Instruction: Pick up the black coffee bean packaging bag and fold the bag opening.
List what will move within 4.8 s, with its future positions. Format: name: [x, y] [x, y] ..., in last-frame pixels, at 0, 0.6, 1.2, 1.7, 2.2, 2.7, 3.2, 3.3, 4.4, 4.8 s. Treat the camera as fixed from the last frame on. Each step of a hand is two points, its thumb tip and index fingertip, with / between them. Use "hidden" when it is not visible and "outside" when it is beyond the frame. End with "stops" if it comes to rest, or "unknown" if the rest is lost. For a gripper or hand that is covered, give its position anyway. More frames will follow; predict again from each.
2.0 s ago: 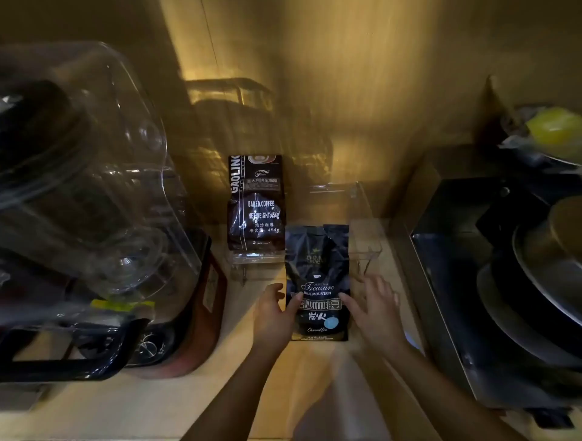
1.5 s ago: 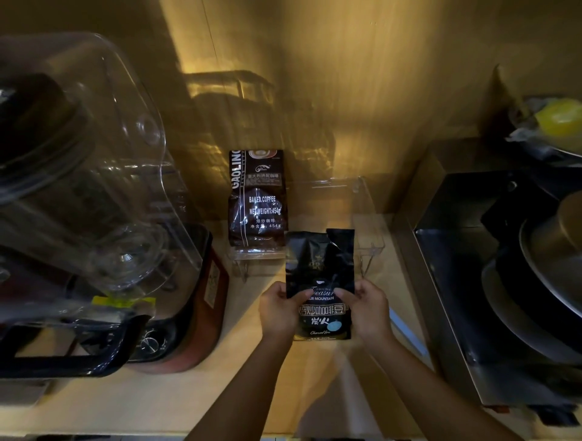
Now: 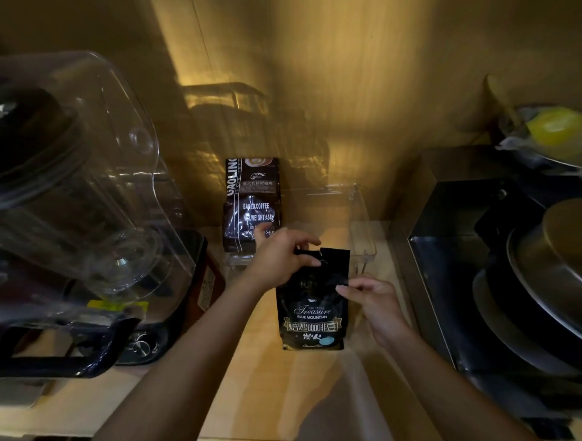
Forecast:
black coffee bean bag: [313, 301] [320, 304] [323, 309] [316, 302] [317, 300] [318, 308] [319, 303] [317, 304] [318, 294] [316, 294]
left hand: [321, 255]/[320, 238] [333, 260]/[329, 262] [335, 269]/[332, 270] [316, 256]/[313, 249] [313, 292]/[305, 257] [299, 300]/[296, 300] [310, 301]/[301, 266] [314, 302]/[312, 275] [294, 290]/[291, 290] [291, 285]/[292, 272]
right hand: [336, 289]/[340, 286] [332, 293]/[341, 297] [326, 296]/[332, 282] [324, 265]/[324, 261] [324, 270]/[328, 271] [326, 276]/[331, 277] [327, 272]/[328, 272] [323, 274]/[325, 274] [343, 293]/[348, 293] [346, 289]/[346, 273]

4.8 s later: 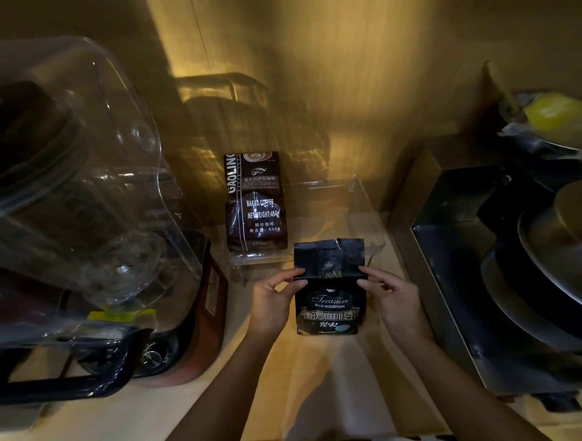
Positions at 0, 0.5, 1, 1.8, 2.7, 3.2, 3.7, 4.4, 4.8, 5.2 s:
black coffee bean bag: [329, 289] [330, 307] [335, 309] [337, 310] [330, 308] [326, 303] [323, 304] [323, 301] [331, 301] [331, 300]
left hand: [303, 282]/[305, 268] [303, 279]/[304, 282] [331, 286]/[335, 285] [336, 281]/[333, 287] [312, 288]/[316, 287] [294, 275]/[295, 278] [294, 279]/[293, 284] [290, 276]/[290, 281] [327, 278]/[331, 275] [338, 270]/[344, 272]
right hand: [358, 282]/[358, 266] [360, 284]/[359, 285] [353, 286]/[346, 282] [352, 283]/[358, 291] [347, 278]/[350, 283] [344, 272]/[349, 273] [330, 278]/[325, 280] [354, 268]/[356, 271] [347, 271]/[350, 274] [376, 287]/[373, 286]

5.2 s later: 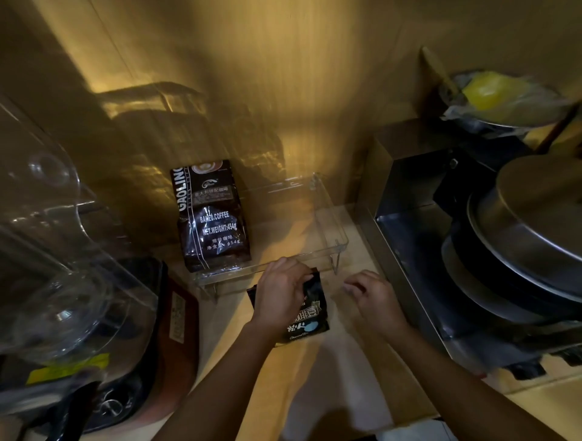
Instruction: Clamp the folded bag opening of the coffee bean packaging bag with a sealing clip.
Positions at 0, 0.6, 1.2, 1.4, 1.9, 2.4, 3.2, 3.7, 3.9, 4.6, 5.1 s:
black coffee bean bag: [300, 308] [299, 308] [299, 312] [298, 315] [298, 317] [298, 313] [299, 316] [296, 317] [297, 317] [296, 315] [288, 315]
light blue sealing clip: hidden [362, 299] [338, 284] [338, 286] [338, 288] [346, 295] [337, 282] [322, 281] [315, 280] [321, 277] [292, 287]
left hand: [303, 276]/[310, 277] [297, 274]/[308, 274] [316, 275]/[315, 270] [312, 273]/[314, 272] [307, 270]/[310, 282] [303, 270]/[303, 274] [296, 279]/[296, 277] [308, 281]/[304, 277] [310, 285]/[309, 276] [308, 277]/[309, 274] [302, 282]/[307, 284]
right hand: [346, 285]/[343, 285] [367, 306]/[365, 302] [342, 288]/[341, 283] [344, 298]/[341, 284] [352, 299]/[343, 284] [361, 305]/[366, 298] [348, 290]/[348, 286] [332, 287]/[324, 266] [322, 287]/[315, 269] [328, 286]/[327, 274] [308, 289]/[307, 278]

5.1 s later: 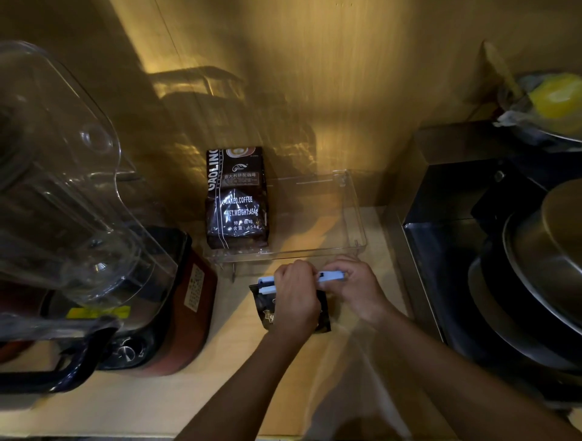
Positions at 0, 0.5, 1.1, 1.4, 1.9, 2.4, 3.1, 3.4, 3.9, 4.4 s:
light blue sealing clip: [302, 280] [295, 280] [283, 285] [294, 283] [293, 283] [291, 285] [283, 290] [286, 288] [290, 288] [297, 289]
left hand: [311, 276]/[316, 280] [309, 271]/[316, 274] [314, 274]/[318, 278] [287, 272]/[287, 275] [292, 283]/[290, 270] [290, 287]/[285, 275] [277, 296]/[268, 286] [258, 296]/[256, 288] [257, 297]/[255, 293] [261, 294]/[259, 290]
right hand: [317, 285]/[318, 274] [323, 285]/[324, 271] [312, 287]/[312, 276] [312, 287]/[312, 274] [315, 284]/[315, 275] [300, 279]/[299, 271] [292, 289]/[294, 279] [295, 286]/[296, 273] [267, 294]/[263, 283] [283, 303]/[277, 296]

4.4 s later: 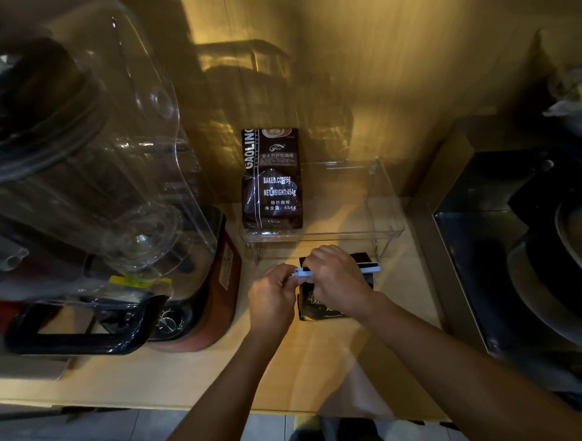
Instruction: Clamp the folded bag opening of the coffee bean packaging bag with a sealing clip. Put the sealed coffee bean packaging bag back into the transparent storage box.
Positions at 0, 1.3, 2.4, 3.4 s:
black coffee bean bag: [333, 290] [331, 285] [351, 168] [343, 142]
light blue sealing clip: [336, 270] [325, 261] [349, 130] [340, 110]
left hand: [299, 274]/[297, 270] [327, 327]/[315, 285] [343, 206]/[326, 184] [348, 156]/[313, 149]
right hand: [320, 283]/[315, 276] [348, 326]/[337, 282] [358, 208]/[387, 179] [353, 177]/[367, 155]

